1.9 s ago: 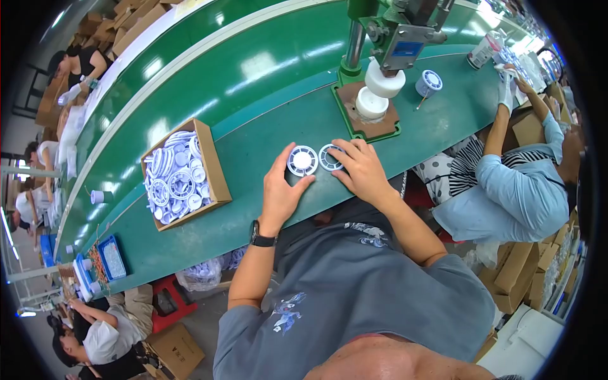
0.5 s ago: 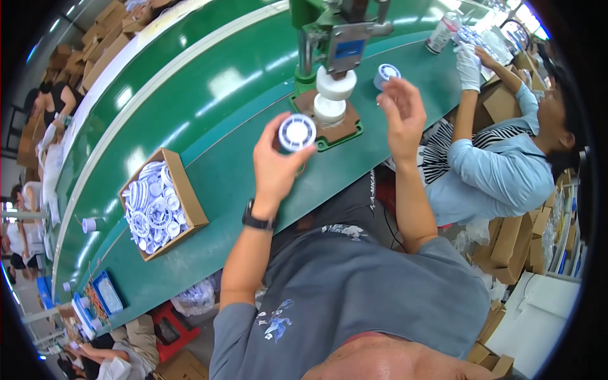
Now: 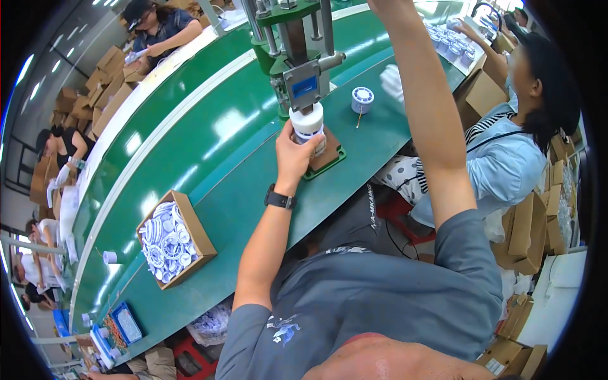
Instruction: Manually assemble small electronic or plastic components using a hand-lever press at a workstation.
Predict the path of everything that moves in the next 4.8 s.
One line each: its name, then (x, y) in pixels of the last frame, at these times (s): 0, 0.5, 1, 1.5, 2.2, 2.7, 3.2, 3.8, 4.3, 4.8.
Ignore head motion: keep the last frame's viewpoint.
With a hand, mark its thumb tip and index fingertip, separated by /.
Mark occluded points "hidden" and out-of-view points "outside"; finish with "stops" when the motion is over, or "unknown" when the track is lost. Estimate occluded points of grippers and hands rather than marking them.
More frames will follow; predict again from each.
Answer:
white cylindrical motor housing with wire: (309, 136) (308, 138) (304, 136) (310, 128) (302, 124) (317, 131) (359, 107) stops
white cylindrical motor housing with wire: (110, 257) (110, 257) (110, 257) (110, 257) (107, 273) (207, 254) (262, 225) (255, 223) (244, 225) (252, 228)
metal press lever with red knob: hidden (381, 78) (366, 55) outside stops
left hand: (324, 136)/(308, 116) (323, 145)/(302, 121) (318, 143)/(293, 116) (220, 240)/(211, 228) (111, 269)/(97, 270) (219, 264)/(212, 234) (279, 234)/(247, 211) (266, 229)/(240, 209) (265, 223)/(241, 205) (262, 225)/(232, 211)
right hand: outside (456, 106)/(435, 121) (438, 39)/(424, 27) (313, 123)/(324, 92) (295, 135)/(307, 99) (305, 133)/(325, 98) (366, 107)/(380, 87) (284, 235)/(284, 233) (252, 236)/(236, 227) (191, 226)/(180, 222)

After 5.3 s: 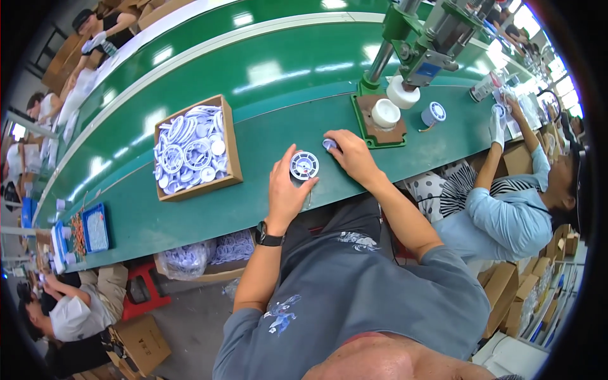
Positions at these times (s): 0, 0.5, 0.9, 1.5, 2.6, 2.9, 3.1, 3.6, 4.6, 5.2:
white cylindrical motor housing with wire: (304, 166) (305, 167) (307, 167) (314, 150) (313, 147) (313, 147) (315, 154) (315, 164) (317, 163) (392, 110)
small white round cap: (329, 144) (306, 160) (307, 163) (314, 148) (313, 146) (313, 146) (315, 152) (314, 163) (316, 161) hidden
white spoked plastic ring: hidden hidden hidden hidden (322, 167) (342, 163) (343, 157) (314, 163) (316, 161) hidden
left hand: (315, 180)/(295, 147) (315, 179)/(299, 148) (316, 180)/(298, 146) (304, 174)/(284, 142) (310, 182)/(317, 172) (317, 168)/(294, 138) (317, 167)/(300, 138) (316, 180)/(301, 150) (322, 178)/(305, 145) (394, 117)/(385, 91)
right hand: (331, 149)/(328, 139) (313, 169)/(308, 160) (315, 174)/(312, 163) (316, 169)/(317, 152) (320, 188)/(320, 166) (343, 178)/(341, 158) (341, 172)/(342, 146) (318, 180)/(319, 157) (354, 164)/(356, 140) (392, 158)/(392, 148)

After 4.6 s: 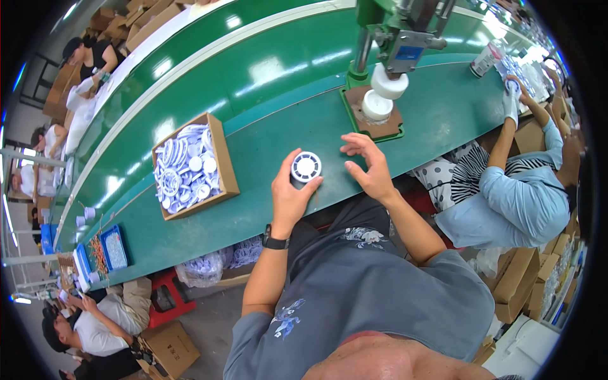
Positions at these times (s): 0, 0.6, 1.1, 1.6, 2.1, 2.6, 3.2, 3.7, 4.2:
white cylindrical motor housing with wire: (305, 169) (377, 101) (377, 97) (376, 101) (376, 101) (382, 102) (407, 92) (421, 93) (421, 93)
small white round cap: (306, 166) hidden hidden hidden hidden hidden hidden (424, 88) hidden
white spoked plastic ring: (306, 166) hidden hidden hidden hidden hidden (412, 88) (424, 88) hidden
metal press lever with red knob: hidden hidden hidden (444, 10) (442, 100) hidden hidden outside hidden
left hand: (316, 181)/(294, 151) (383, 107)/(371, 80) (383, 107)/(372, 84) (382, 114)/(370, 90) (383, 114)/(371, 88) (383, 116)/(372, 88) (385, 125)/(366, 80) (332, 167)/(326, 142) (299, 200)/(298, 194)
right hand: (347, 164)/(345, 139) (389, 150)/(388, 140) (437, 87)/(436, 76) unknown

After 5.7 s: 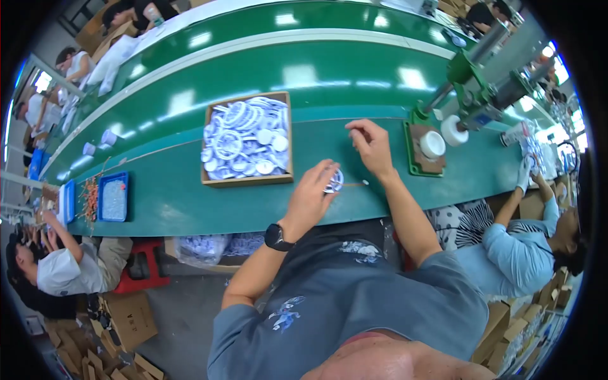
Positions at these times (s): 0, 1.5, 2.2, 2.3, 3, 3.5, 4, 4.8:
white cylindrical motor housing with wire: (332, 180) (340, 168) (342, 170) (338, 170) (343, 171) (343, 171) (343, 171) (349, 179)
small white round cap: hidden (350, 156) (342, 167) (340, 167) (343, 168) (343, 168) (343, 168) (352, 175)
white spoked plastic ring: hidden hidden hidden hidden (241, 153) (337, 168) (369, 169) (358, 172)
left hand: (336, 195)/(342, 170) (345, 183)/(326, 147) (345, 186)/(330, 151) (344, 186)/(328, 151) (231, 152)/(223, 145) (310, 178)/(316, 168) (322, 186)/(313, 160) (350, 194)/(336, 153)
right hand: (352, 133)/(347, 128) (350, 159)/(348, 148) (345, 177)/(344, 169) (343, 178)/(342, 170) (356, 173)/(355, 159) (341, 184)/(338, 157) (361, 192)/(364, 160) (352, 195)/(356, 156)

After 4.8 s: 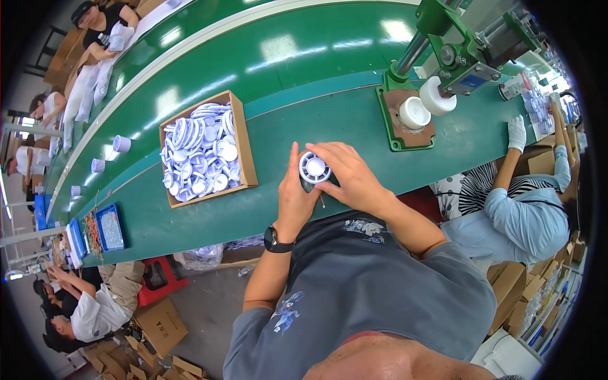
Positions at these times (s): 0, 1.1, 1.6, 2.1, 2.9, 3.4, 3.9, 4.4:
white cylindrical motor housing with wire: (314, 170) (367, 137) (417, 109) (409, 113) (422, 112) (437, 109) (464, 107) (464, 107)
small white round cap: (315, 166) (369, 135) hidden hidden hidden hidden (467, 104) (467, 104)
white spoked plastic ring: (315, 166) (365, 134) hidden hidden hidden hidden (467, 104) (467, 104)
white cylindrical motor housing with wire: (122, 143) (122, 143) (122, 143) (122, 143) (190, 98) (236, 77) (329, 152) (330, 152)
left hand: (324, 183)/(296, 143) (372, 152)/(359, 115) (422, 118)/(415, 88) (416, 130)/(410, 87) (148, 100)/(148, 83) (242, 88)/(230, 64) (317, 154)/(303, 139) (334, 164)/(332, 135)
right hand: (321, 186)/(313, 145) (458, 136)/(477, 110) unknown

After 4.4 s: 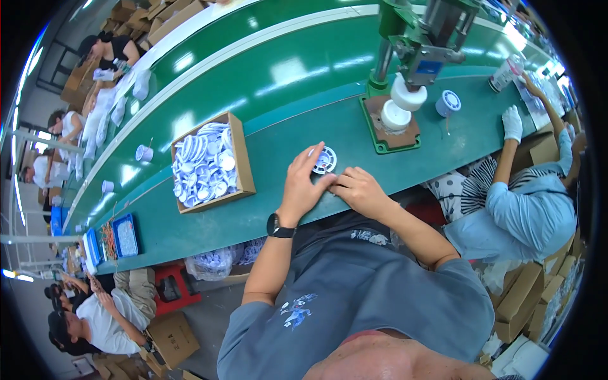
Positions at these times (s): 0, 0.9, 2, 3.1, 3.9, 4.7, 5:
white cylindrical motor housing with wire: (323, 160) (300, 185) (315, 184) stops
white spoked plastic ring: hidden hidden hidden hidden hidden (218, 113) (288, 163)
left hand: (327, 171)/(323, 144) (313, 195)/(293, 175) (326, 197)/(305, 165) (326, 195)/(305, 164) (254, 153)/(247, 128) (215, 115)/(214, 105) (281, 158)/(280, 147)
right hand: (343, 194)/(337, 191) (236, 161)/(230, 152) (317, 193)/(317, 182) (316, 192)/(315, 182) (319, 189)/(315, 181) (320, 185)/(314, 178) (300, 161)/(294, 146)

